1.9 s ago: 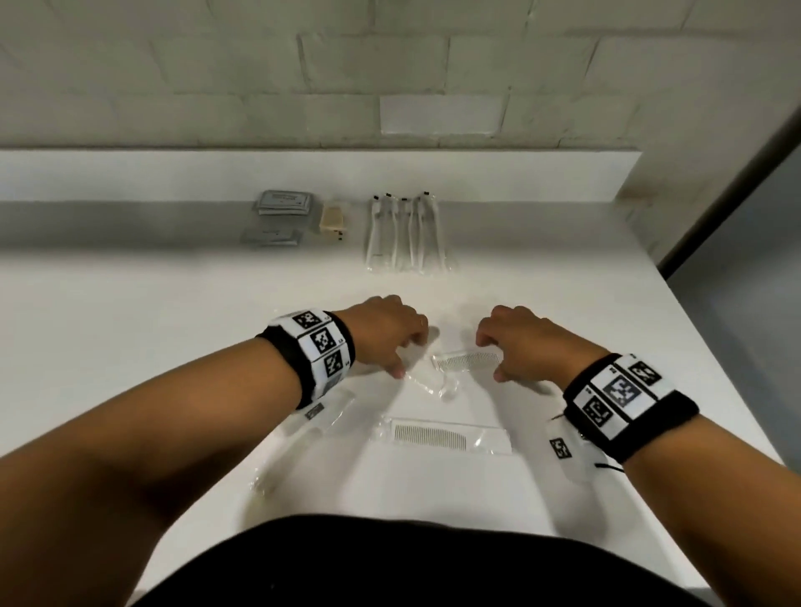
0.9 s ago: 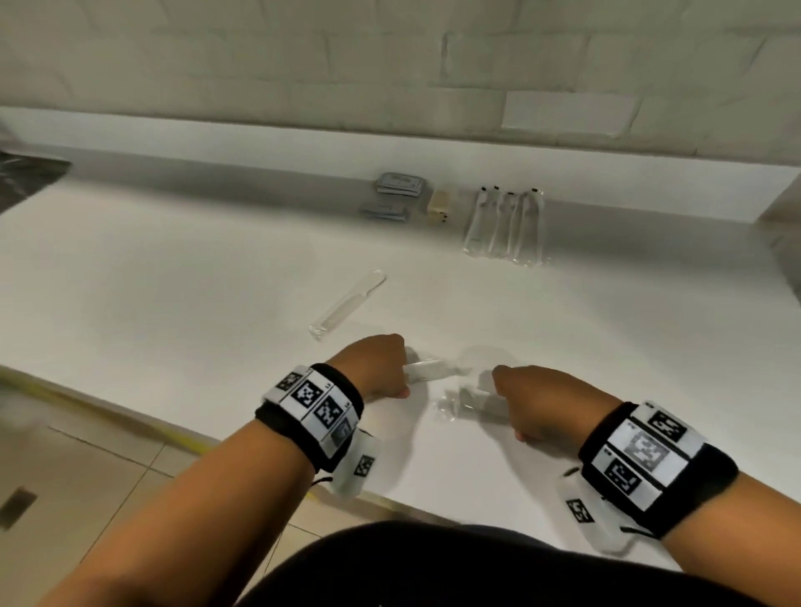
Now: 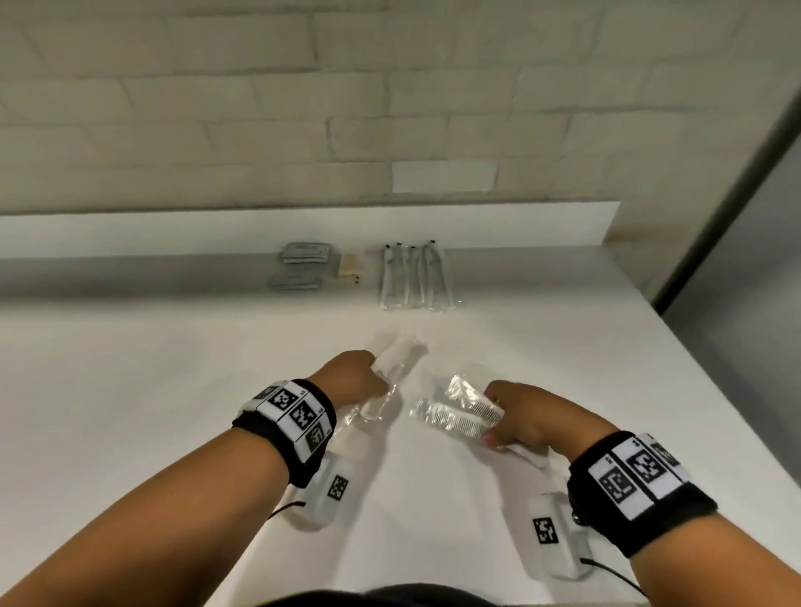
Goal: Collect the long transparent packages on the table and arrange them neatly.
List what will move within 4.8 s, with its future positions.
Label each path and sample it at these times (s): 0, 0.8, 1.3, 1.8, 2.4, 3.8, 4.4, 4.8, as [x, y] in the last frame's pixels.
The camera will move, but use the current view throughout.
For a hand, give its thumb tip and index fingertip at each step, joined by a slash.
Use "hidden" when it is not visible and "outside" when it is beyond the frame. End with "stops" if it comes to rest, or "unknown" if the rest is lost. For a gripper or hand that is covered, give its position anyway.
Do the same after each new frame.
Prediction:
comb in clear wrapper: [388, 367] [551, 357] [542, 369] [563, 278] [524, 276] [527, 270] [528, 249] [528, 249]
comb in clear wrapper: [482, 403] [594, 390] stops
comb in clear wrapper: [473, 427] [561, 379] stops
comb in clear wrapper: [379, 398] [619, 372] [619, 372] [619, 372] [619, 372] [619, 372] [609, 352] [558, 294]
comb in clear wrapper: [376, 382] [601, 339] [576, 336] [569, 278] [530, 260] [507, 271] [513, 254] hidden
left hand: [383, 388]/[376, 379] [538, 383]/[506, 353] [511, 384]/[491, 364] [501, 316]/[493, 304] [517, 326]/[512, 309] [497, 285]/[487, 269] [512, 293]/[514, 293] [505, 283]/[510, 282]
right hand: [483, 441]/[482, 414] [585, 333]/[561, 319] [563, 334]/[546, 337] [573, 293]/[571, 290] [538, 301]/[523, 283] [528, 290]/[529, 273] [585, 350]/[596, 345] [558, 271]/[561, 270]

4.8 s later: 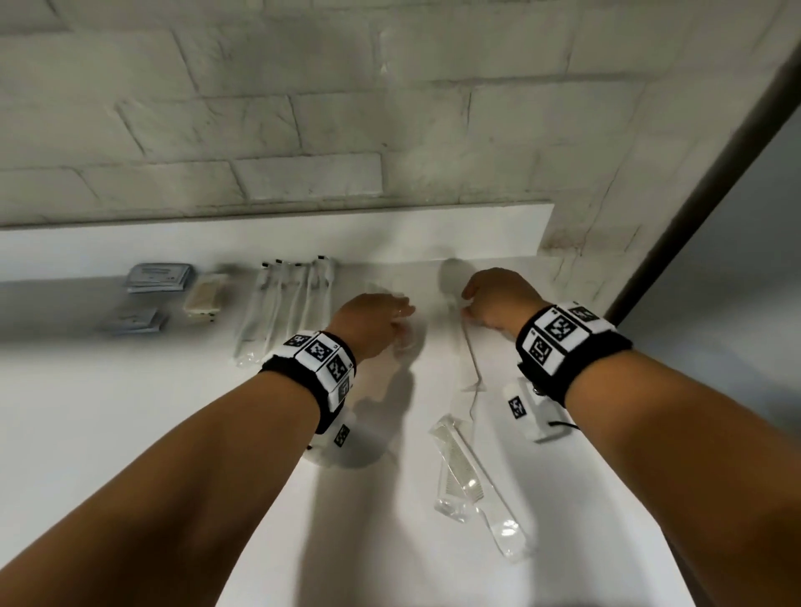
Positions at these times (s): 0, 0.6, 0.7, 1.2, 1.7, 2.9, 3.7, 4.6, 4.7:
comb in clear wrapper: [481, 486] [481, 486] [481, 486] [481, 486] [490, 477] [462, 322] [464, 317] hidden hidden
comb in clear wrapper: [461, 451] [461, 451] [461, 451] [461, 451] [461, 451] [461, 451] [473, 426] [521, 354] [518, 343]
comb in clear wrapper: [464, 338] [433, 315] [432, 314] [433, 312] [435, 315] [434, 304] [436, 300] hidden hidden
left hand: [397, 324]/[409, 318] [401, 337]/[400, 330] [403, 336]/[403, 324] [398, 334]/[400, 326] [420, 325]/[420, 306] [440, 341]/[436, 317] [432, 334]/[439, 321] [478, 328]/[472, 307] [472, 323]/[467, 306]
right hand: [464, 308]/[472, 302] [441, 335]/[435, 295] [441, 341]/[436, 301] [441, 340]/[436, 293] [466, 439]/[457, 391] [468, 337]/[464, 313] [518, 431]/[504, 408] [537, 366]/[512, 331] [532, 349]/[509, 322]

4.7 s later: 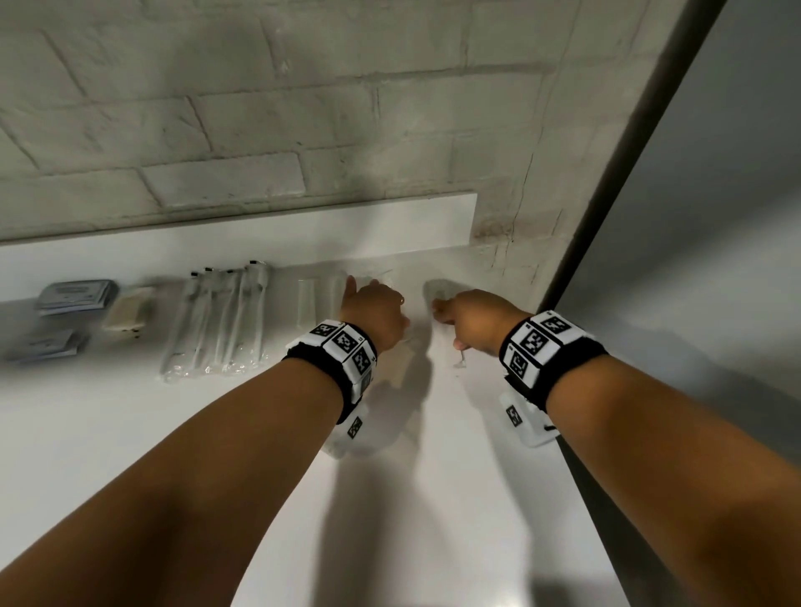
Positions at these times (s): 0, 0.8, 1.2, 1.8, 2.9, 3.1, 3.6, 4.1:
comb in clear wrapper: [452, 330] [445, 313] [445, 313] [441, 312] [424, 305] [411, 282] stops
comb in clear wrapper: hidden hidden hidden hidden [375, 308] [377, 318] [358, 317] [350, 322]
left hand: [405, 316]/[402, 299] [411, 332]/[405, 302] [409, 330]/[405, 303] [407, 328]/[403, 310] [374, 326]/[371, 306] [345, 327]/[346, 316] [314, 313]/[324, 303] [300, 329]/[311, 321]
right hand: [462, 335]/[441, 312] [444, 327]/[428, 292] [445, 326]/[428, 292] [447, 320]/[429, 293] [415, 331]/[408, 319] [389, 321]/[381, 318] [367, 322]/[364, 322] [351, 337]/[351, 332]

